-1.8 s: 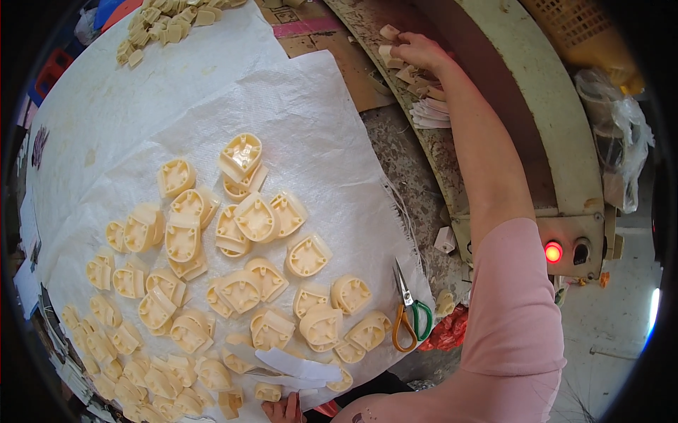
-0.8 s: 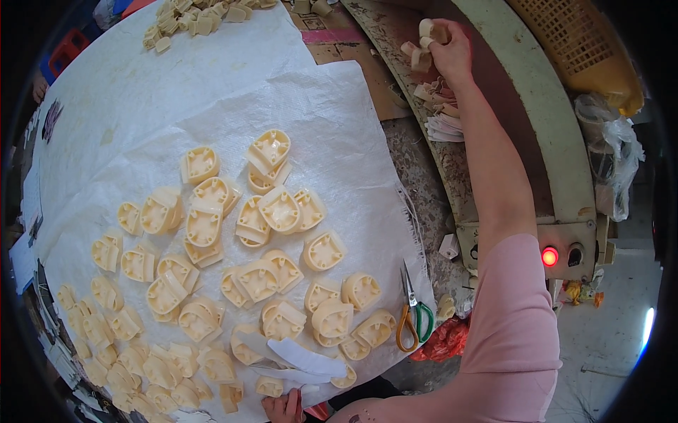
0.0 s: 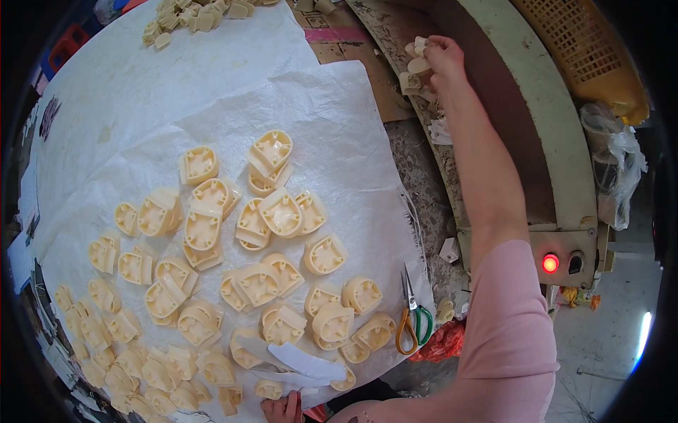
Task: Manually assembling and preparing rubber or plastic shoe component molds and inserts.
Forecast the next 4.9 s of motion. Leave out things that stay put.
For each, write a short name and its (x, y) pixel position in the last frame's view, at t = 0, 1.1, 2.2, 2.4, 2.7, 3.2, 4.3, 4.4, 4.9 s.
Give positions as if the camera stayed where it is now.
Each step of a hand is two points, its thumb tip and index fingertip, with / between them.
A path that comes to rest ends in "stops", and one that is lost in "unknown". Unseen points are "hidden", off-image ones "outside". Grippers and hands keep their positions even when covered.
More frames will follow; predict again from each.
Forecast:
small beige plastic heel block: hidden hidden hidden (382, 52) (377, 110) outside hidden hidden hidden
pair of small beige heel blocks: hidden hidden hidden hidden (351, 107) outside (223, 407) (226, 404) (253, 415)
curved metallic pink strip with white back: (315, 413) (314, 411) (315, 409) (312, 411) (290, 409) outside outside (224, 421) (232, 422)
left hand: (295, 404)/(294, 392) (296, 403)/(294, 391) (288, 399)/(290, 388) (288, 397)/(290, 386) (292, 405)/(293, 397) outside outside/(222, 419) outside/(222, 414) outside/(230, 417)
right hand: (422, 46)/(426, 37) (422, 43)/(428, 33) (388, 65)/(378, 49) (381, 60)/(378, 36) (376, 120)/(371, 74) outside (251, 407)/(236, 410) (254, 404)/(240, 409) (263, 410)/(254, 413)

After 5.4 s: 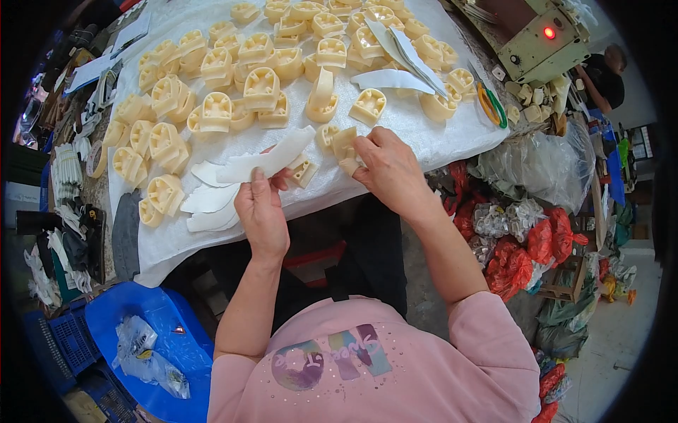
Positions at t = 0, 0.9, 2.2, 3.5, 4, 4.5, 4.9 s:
small beige plastic heel block: (347, 159) (324, 223) (285, 222) (272, 228) (310, 251) (308, 239) (316, 252)
curved metallic pink strip with white back: (269, 161) (268, 214) (275, 227) (280, 214) (316, 236) (310, 233) (317, 246)
left hand: (258, 170)/(274, 152) (253, 221)/(268, 200) (262, 236)/(268, 219) (276, 242)/(269, 240) (304, 266)/(301, 262) (300, 253)/(297, 251) (311, 261)/(301, 266)
right hand: (362, 167)/(361, 155) (326, 230)/(329, 207) (309, 237)/(305, 230) (312, 252)/(303, 235) (343, 228)/(326, 223) (321, 240)/(308, 225) (315, 258)/(303, 223)

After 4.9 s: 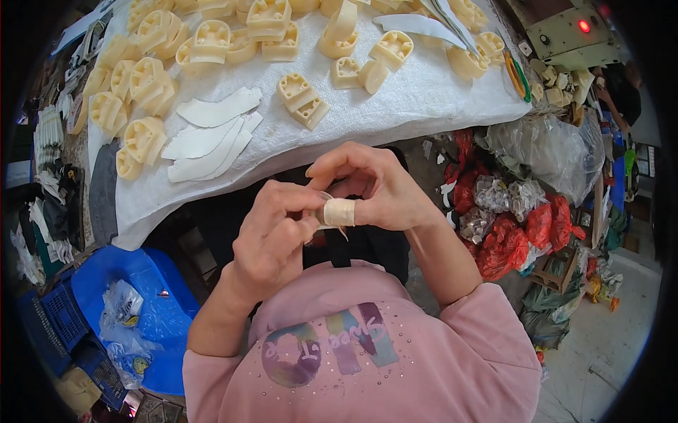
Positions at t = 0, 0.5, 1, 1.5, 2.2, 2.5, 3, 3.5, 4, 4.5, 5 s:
small beige plastic heel block: (324, 209) (320, 189) (306, 193) (309, 201) (315, 211) (306, 201) (305, 181) (322, 196) (323, 198) (311, 187) (154, 241)
curved metallic pink strip with white back: (325, 201) (323, 184) (311, 197) (301, 207) (317, 219) (305, 190) (294, 177) (317, 181) (324, 184) (313, 174) (152, 230)
left hand: (317, 220)/(306, 226) (314, 195)/(307, 186) (301, 196)/(289, 191) (293, 207)/(300, 153) (301, 213)/(305, 161) (295, 189)/(295, 152) (311, 221)/(267, 122) (313, 209)/(305, 164) (328, 204)/(307, 175) (329, 190)/(299, 172) (165, 230)/(143, 233)
right hand: (323, 217)/(310, 172) (330, 186)/(328, 170) (324, 203)/(326, 176) (315, 219)/(311, 162) (308, 200)/(297, 200) (319, 203)/(290, 172) (316, 178)/(323, 135) (330, 162)/(321, 168) (339, 181)/(316, 170) (337, 167)/(308, 156) (271, 134)/(253, 117)

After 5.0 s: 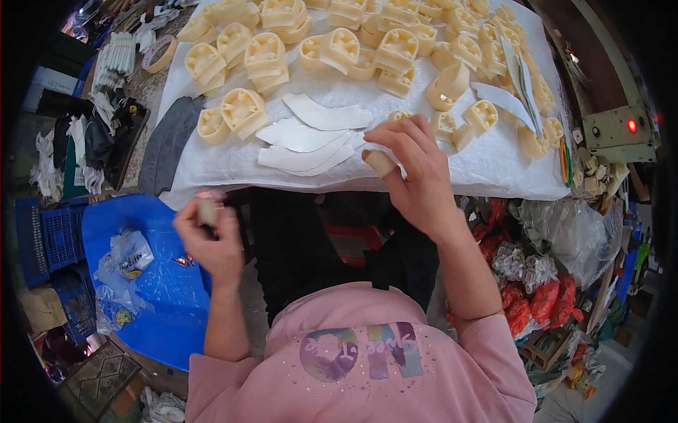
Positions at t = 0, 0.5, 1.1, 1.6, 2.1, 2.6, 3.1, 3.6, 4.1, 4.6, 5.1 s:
small beige plastic heel block: (208, 210) (192, 236) (179, 232) (179, 232) (179, 232) hidden hidden hidden hidden hidden hidden
small beige plastic heel block: (408, 146) (408, 146) (408, 146) (408, 146) (408, 146) (408, 146) (407, 148) (430, 104) (458, 118) (522, 151) (541, 175)
curved metallic pink strip with white back: (210, 199) (192, 244) (179, 236) (179, 236) (179, 236) hidden hidden hidden hidden hidden hidden
curved metallic pink strip with white back: (327, 115) (327, 115) (313, 105) (313, 104) (315, 105) (405, 118) (431, 191) (410, 195) (402, 165) (385, 143) (376, 134)
left hand: (224, 204)/(199, 199) (201, 252)/(198, 247) (280, 173)/(289, 158) (327, 149)/(337, 130) (329, 150)/(335, 126) (335, 144)/(332, 132) (410, 205)/(422, 186) (394, 191)/(414, 173) (405, 180)/(415, 159) (409, 151)/(412, 135) (379, 134)/(396, 137)
right hand: (378, 157)/(370, 136) (342, 135)/(343, 130) (357, 120)/(345, 118) (360, 117)/(341, 118) (348, 112)/(348, 107) (452, 149)/(455, 130) (417, 151)/(402, 131) (436, 121)/(435, 95) (469, 124)/(467, 109) (532, 161)/(526, 145) (549, 184)/(548, 171)

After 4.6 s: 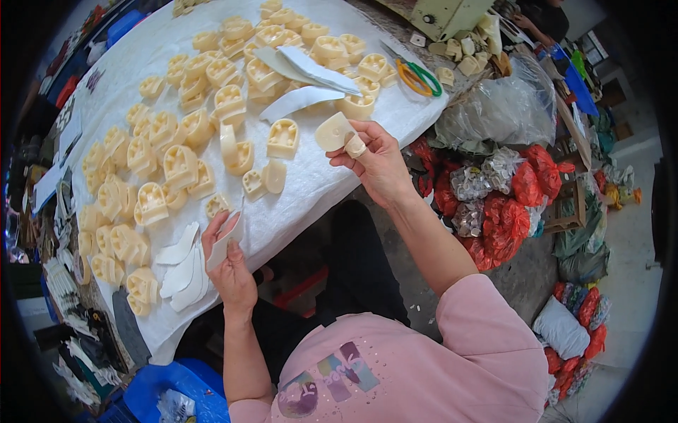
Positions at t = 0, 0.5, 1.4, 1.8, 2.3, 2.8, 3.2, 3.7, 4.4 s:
small beige plastic heel block: (334, 132) (384, 123) hidden hidden hidden hidden hidden hidden hidden
small beige plastic heel block: (217, 205) (217, 205) (217, 205) (217, 205) (229, 231) (235, 240) (222, 299) (224, 294) (231, 283)
curved metallic pink strip with white back: (224, 241) (218, 236) (209, 256) (196, 273) (197, 283) (198, 285) (208, 288) (211, 295) (235, 281)
left hand: (233, 239)/(235, 218) (209, 244)/(227, 230) (200, 263)/(215, 250) (194, 274)/(193, 253) (187, 288)/(198, 262) (191, 289)/(200, 268) (209, 295)/(221, 266) (212, 299)/(224, 266) (225, 293)/(230, 280)
right hand: (346, 134)/(336, 121) (397, 124)/(390, 111) (453, 83)/(454, 73) (276, 201)/(246, 190) (252, 231)/(239, 224) (262, 239)/(236, 230) (248, 281)/(223, 284) (245, 280)/(225, 279) (265, 289)/(255, 287)

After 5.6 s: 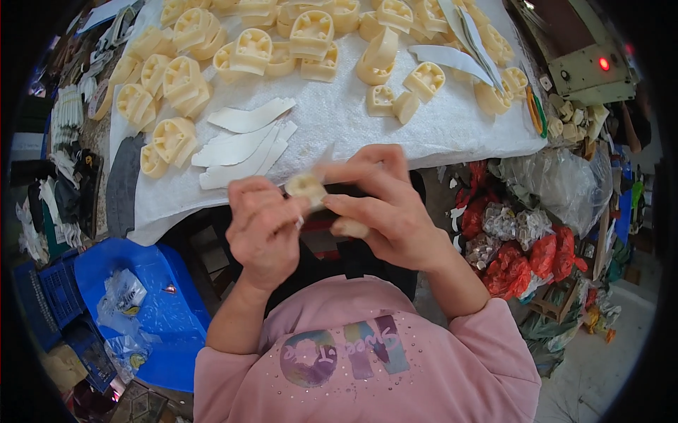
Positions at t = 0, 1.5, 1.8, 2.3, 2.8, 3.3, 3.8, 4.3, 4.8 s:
small beige plastic heel block: (305, 189) (348, 218) (346, 211) (359, 211) (363, 195) (354, 223) (337, 207) (337, 198) (350, 211)
curved metallic pink strip with white back: (316, 174) (349, 221) (344, 197) (354, 203) (343, 203) (342, 211) (336, 197) (323, 199) (339, 225)
left hand: (309, 206)/(304, 204) (346, 234)/(339, 231) (343, 210)/(333, 194) (354, 212)/(338, 201) (327, 232)/(325, 159) (325, 221)/(343, 163) (323, 199)/(319, 160) (310, 200)/(300, 142) (338, 226)/(339, 187)
right hand: (338, 231)/(333, 206) (348, 205)/(336, 180) (355, 207)/(350, 189) (359, 206)/(366, 198) (362, 210)/(370, 152) (346, 196)/(333, 189) (349, 214)/(325, 182) (366, 187)/(358, 155) (364, 179)/(353, 186)

